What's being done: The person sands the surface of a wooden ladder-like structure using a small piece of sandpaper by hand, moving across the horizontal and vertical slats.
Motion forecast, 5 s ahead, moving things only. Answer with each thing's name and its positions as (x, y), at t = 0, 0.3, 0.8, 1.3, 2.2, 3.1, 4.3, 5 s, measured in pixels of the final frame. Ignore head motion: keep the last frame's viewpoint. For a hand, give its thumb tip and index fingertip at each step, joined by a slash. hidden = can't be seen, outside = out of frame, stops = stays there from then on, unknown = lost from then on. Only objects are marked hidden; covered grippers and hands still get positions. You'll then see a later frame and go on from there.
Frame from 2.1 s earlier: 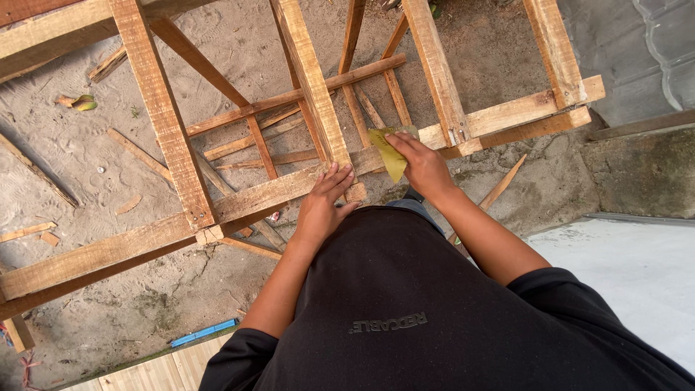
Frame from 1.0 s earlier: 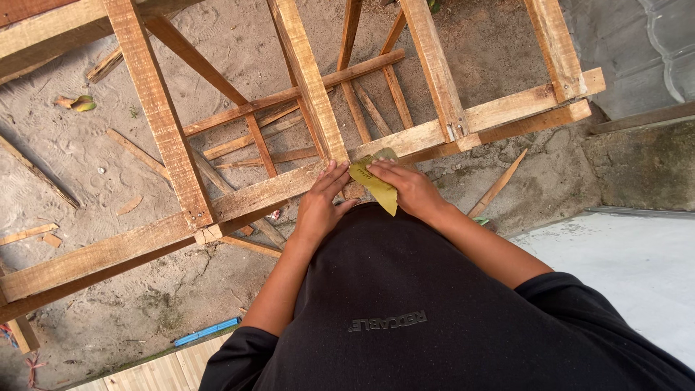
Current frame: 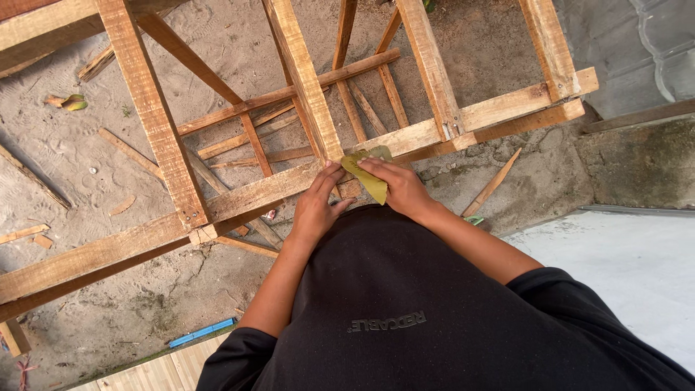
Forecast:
yellow-green piece of sandpaper: (366, 172) (382, 153) (376, 151) (371, 149) (377, 147) (372, 152) (365, 132) (379, 152)
right hand: (369, 183)/(360, 160) (391, 156)/(369, 145) (378, 162)/(355, 156) (373, 158)/(347, 157) (394, 154)/(362, 157) (389, 155)/(356, 164) (383, 146)/(352, 150) (398, 158)/(365, 164)

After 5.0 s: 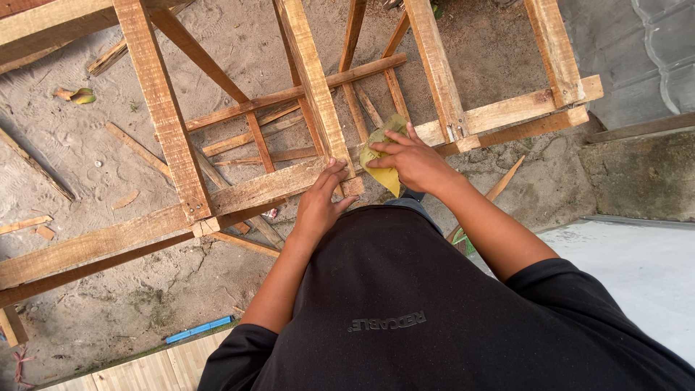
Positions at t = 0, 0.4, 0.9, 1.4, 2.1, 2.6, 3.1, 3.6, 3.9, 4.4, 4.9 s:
yellow-green piece of sandpaper: (383, 153) (391, 148) (396, 155) (413, 149) (390, 167) (386, 152) (381, 149) (375, 154) (377, 147) (375, 144) (391, 145)
right hand: (402, 160)/(369, 165) (409, 162)/(375, 157) (409, 167)/(380, 161) (422, 161)/(400, 146) (406, 177)/(388, 160) (387, 181)/(370, 144) (390, 162)/(363, 140) (367, 203)/(352, 156) (372, 168)/(352, 167) (368, 158)/(360, 145) (359, 183)/(357, 147)

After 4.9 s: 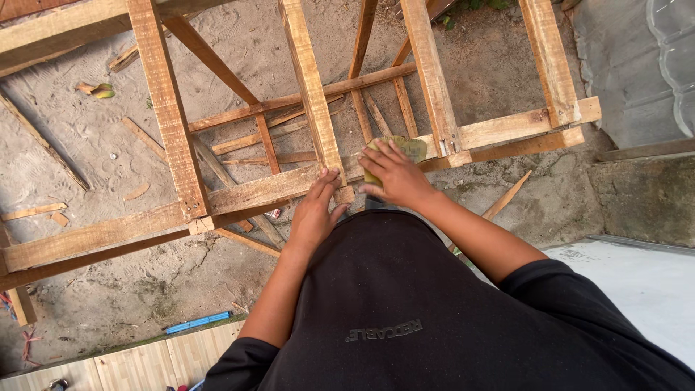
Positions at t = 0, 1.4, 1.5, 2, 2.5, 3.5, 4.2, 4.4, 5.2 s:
yellow-green piece of sandpaper: (391, 154) (368, 148) (366, 147) (364, 162) (381, 149) (373, 173) (390, 143) (376, 165) (361, 154)
left hand: (347, 207)/(339, 182) (338, 215)/(328, 187) (336, 213)/(328, 186) (333, 214)/(325, 186) (335, 213)/(328, 186) (337, 206)/(342, 182) (340, 205)/(348, 183) (338, 205)/(347, 183) (334, 194)/(336, 173)
right hand: (357, 190)/(358, 154) (393, 173)/(376, 152) (385, 169)/(363, 147) (373, 173)/(356, 164) (389, 180)/(368, 160) (401, 179)/(368, 184) (413, 167)/(376, 165) (405, 180)/(372, 180) (377, 170)/(353, 156)

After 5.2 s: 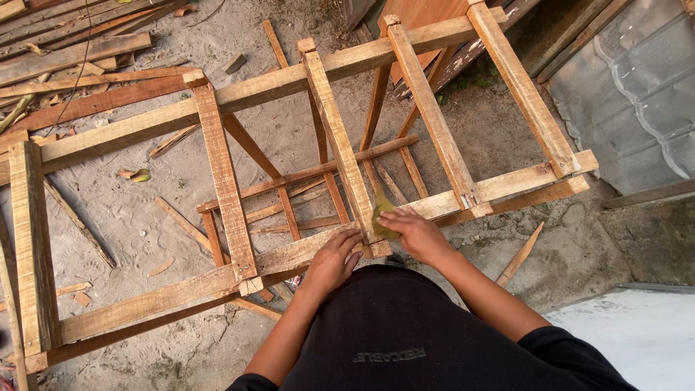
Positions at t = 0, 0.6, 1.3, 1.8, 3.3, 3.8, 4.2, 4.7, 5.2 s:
yellow-green piece of sandpaper: (383, 215) (379, 212) (380, 212) (372, 229) (341, 240) (335, 244) (337, 238) (339, 238) (332, 233)
left hand: (362, 253)/(362, 234) (319, 285)/(317, 268) (286, 285)/(292, 265) (280, 290)/(296, 271) (288, 294)/(295, 277) (289, 291)/(295, 276) (290, 294)/(296, 278) (290, 287)/(295, 276) (275, 285)/(285, 271)
right hand: (400, 229)/(376, 218) (395, 236)/(376, 225) (394, 233)/(374, 221) (375, 252)/(364, 238) (354, 261)/(338, 248) (349, 261)/(330, 251) (351, 257)/(331, 246) (350, 259)/(332, 246) (352, 251)/(326, 240)

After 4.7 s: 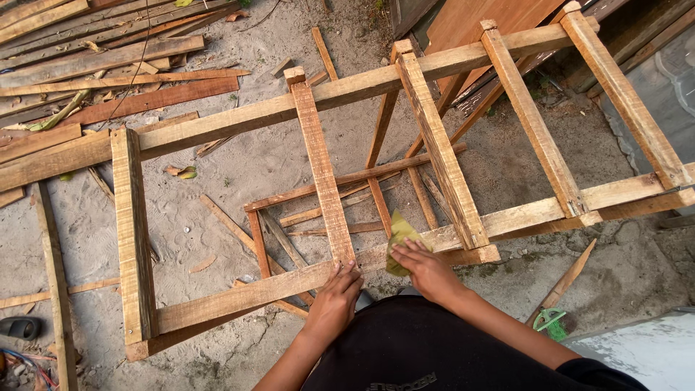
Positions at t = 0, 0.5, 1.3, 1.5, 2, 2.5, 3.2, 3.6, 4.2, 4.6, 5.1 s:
yellow-green piece of sandpaper: (402, 242) (396, 236) (388, 238) (380, 249) (402, 238) (385, 255) (371, 251) (371, 248) (370, 243) (377, 236) (370, 238)
left hand: (357, 289)/(363, 278) (342, 286)/(352, 272) (349, 279)/(354, 270) (352, 280)/(358, 272) (361, 292)/(369, 276) (368, 302)/(366, 279) (354, 297)/(353, 274) (367, 298)/(353, 269) (367, 293)/(350, 263) (362, 301)/(357, 268) (338, 298)/(326, 258)
right hand: (413, 265)/(395, 250) (416, 256)/(390, 244) (400, 260)/(376, 247) (400, 269)/(373, 258) (415, 268)/(390, 249) (407, 276)/(376, 264) (394, 272)/(363, 263) (392, 269)/(362, 259) (390, 264)/(360, 255) (395, 260)/(369, 244) (376, 263)/(356, 239)

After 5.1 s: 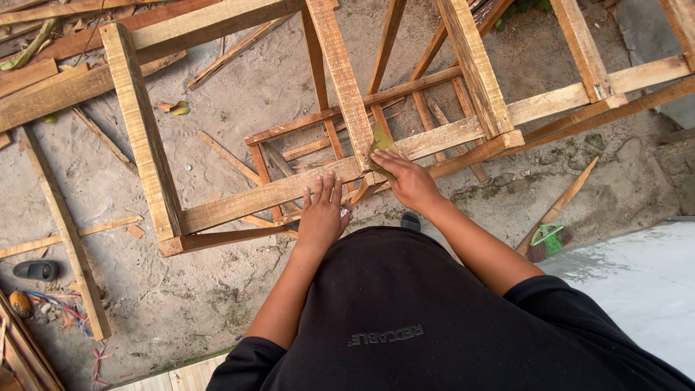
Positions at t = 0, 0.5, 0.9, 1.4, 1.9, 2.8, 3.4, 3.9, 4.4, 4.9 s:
yellow-green piece of sandpaper: (382, 150) (371, 154) (367, 147) (366, 124) (358, 127) (342, 111) (342, 135) (340, 127) (339, 123) (343, 153)
left hand: (352, 213)/(338, 174) (351, 217)/(338, 177) (352, 216)/(338, 180) (368, 209)/(366, 176) (399, 193)/(370, 164) (400, 174)/(360, 157) (390, 182)/(358, 163) (384, 188)/(356, 169) (382, 196)/(358, 175) (384, 202)/(358, 180)
right hand: (389, 175)/(369, 152) (382, 176)/(361, 161) (377, 166)/(352, 158) (381, 145)/(352, 136) (386, 135)/(353, 140) (359, 118)/(334, 129) (364, 133)/(342, 145) (360, 133)/(339, 146) (363, 134)/(338, 143) (366, 148)/(345, 162)

